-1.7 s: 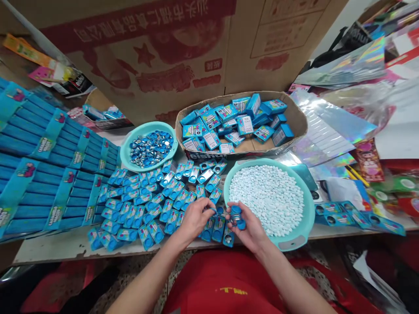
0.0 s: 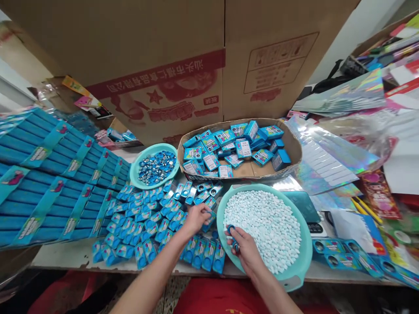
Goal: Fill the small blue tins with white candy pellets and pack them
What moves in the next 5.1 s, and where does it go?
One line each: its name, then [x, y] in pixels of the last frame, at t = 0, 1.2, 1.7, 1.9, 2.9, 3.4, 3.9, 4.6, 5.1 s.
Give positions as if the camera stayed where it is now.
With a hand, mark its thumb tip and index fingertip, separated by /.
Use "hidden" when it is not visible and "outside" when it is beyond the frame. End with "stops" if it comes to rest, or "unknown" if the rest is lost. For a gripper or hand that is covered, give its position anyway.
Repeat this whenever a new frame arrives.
handful of small blue caps: [232, 240] [238, 239] [220, 237] [226, 239] [242, 304] [224, 286] [230, 285] [210, 247] [159, 215]
left hand: [209, 214]/[212, 212] [217, 192]/[214, 189] [200, 192]/[200, 192] [202, 187]/[200, 189] [210, 241]/[220, 239] [216, 237]/[219, 233] [225, 231]/[223, 230] [207, 246]/[210, 229] [161, 203]/[167, 204]
right hand: [227, 227]/[227, 227] [235, 228]/[239, 232] [216, 221]/[215, 222] [222, 223]/[221, 224] [231, 277]/[229, 275] [218, 270]/[219, 257] [224, 271]/[222, 267] [211, 228]/[209, 233] [154, 222]/[154, 210]

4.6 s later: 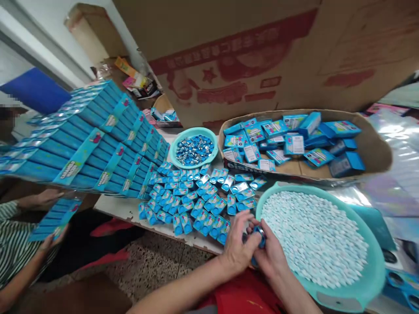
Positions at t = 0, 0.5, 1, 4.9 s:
handful of small blue caps: [257, 235] [203, 192] hidden hidden
left hand: [257, 232]/[258, 218] [202, 182]/[208, 184] [186, 151]/[185, 152] unknown
right hand: [258, 217]/[252, 221] [202, 197]/[202, 186] [258, 254]/[259, 240] outside

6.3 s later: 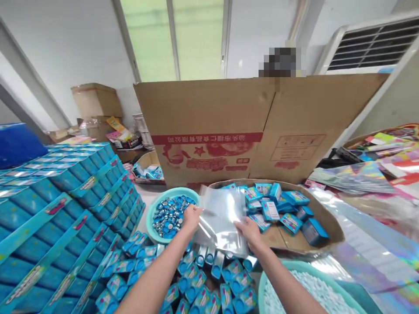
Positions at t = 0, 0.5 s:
right hand: [235, 221]/[237, 219] [243, 213]/[246, 210]

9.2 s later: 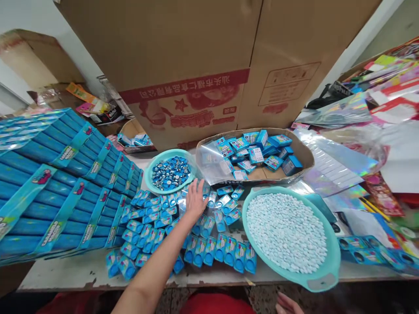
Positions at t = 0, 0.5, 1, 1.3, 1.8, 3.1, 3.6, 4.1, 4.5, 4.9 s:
thin bunch of clear plastic bags: [204, 212] [200, 207] [199, 207] [205, 213] [200, 221] [201, 215] [201, 215] [210, 215] [205, 216] [193, 215]
single clear plastic bag: hidden hidden hidden hidden hidden hidden hidden hidden [203, 218] [91, 170]
display tray of blue tins: [20, 188] [20, 188] [20, 188] [20, 188] [20, 188] [26, 246] [248, 239] outside [273, 297] [223, 261]
left hand: [204, 195]/[200, 181] [208, 188]/[202, 174] [190, 198]/[190, 193] [189, 209]/[190, 210] [142, 221]/[142, 210] unknown

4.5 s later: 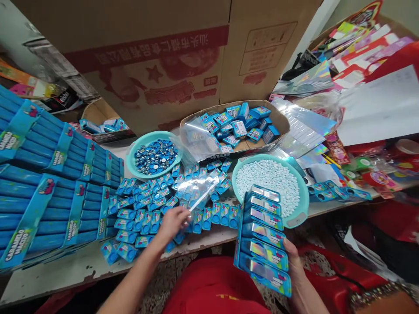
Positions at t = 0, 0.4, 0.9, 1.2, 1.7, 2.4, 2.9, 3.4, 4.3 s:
thin bunch of clear plastic bags: [198, 189] [187, 189] [189, 186] [185, 188] [186, 188] [187, 189] [183, 186] [182, 177] [183, 171]
single clear plastic bag: [196, 192] [48, 150] hidden hidden hidden hidden hidden hidden hidden
display tray of blue tins: [263, 238] [218, 225] [235, 233] [233, 237] [231, 236] [232, 227] [220, 224] [218, 222] [219, 214]
left hand: [188, 209]/[187, 215] [79, 168]/[73, 176] [201, 201]/[196, 200] [197, 198]/[197, 199] [194, 199]/[198, 200] [194, 194]/[194, 199] [193, 200]/[194, 200] [186, 186]/[188, 189] [181, 188]/[182, 185]
right hand: [279, 234]/[258, 233] [229, 222]/[217, 203] [251, 232]/[233, 216] [247, 234]/[234, 222] [246, 231]/[230, 218] [238, 216]/[226, 205] [226, 214]/[212, 205] [220, 209]/[208, 200] [222, 205]/[212, 193]

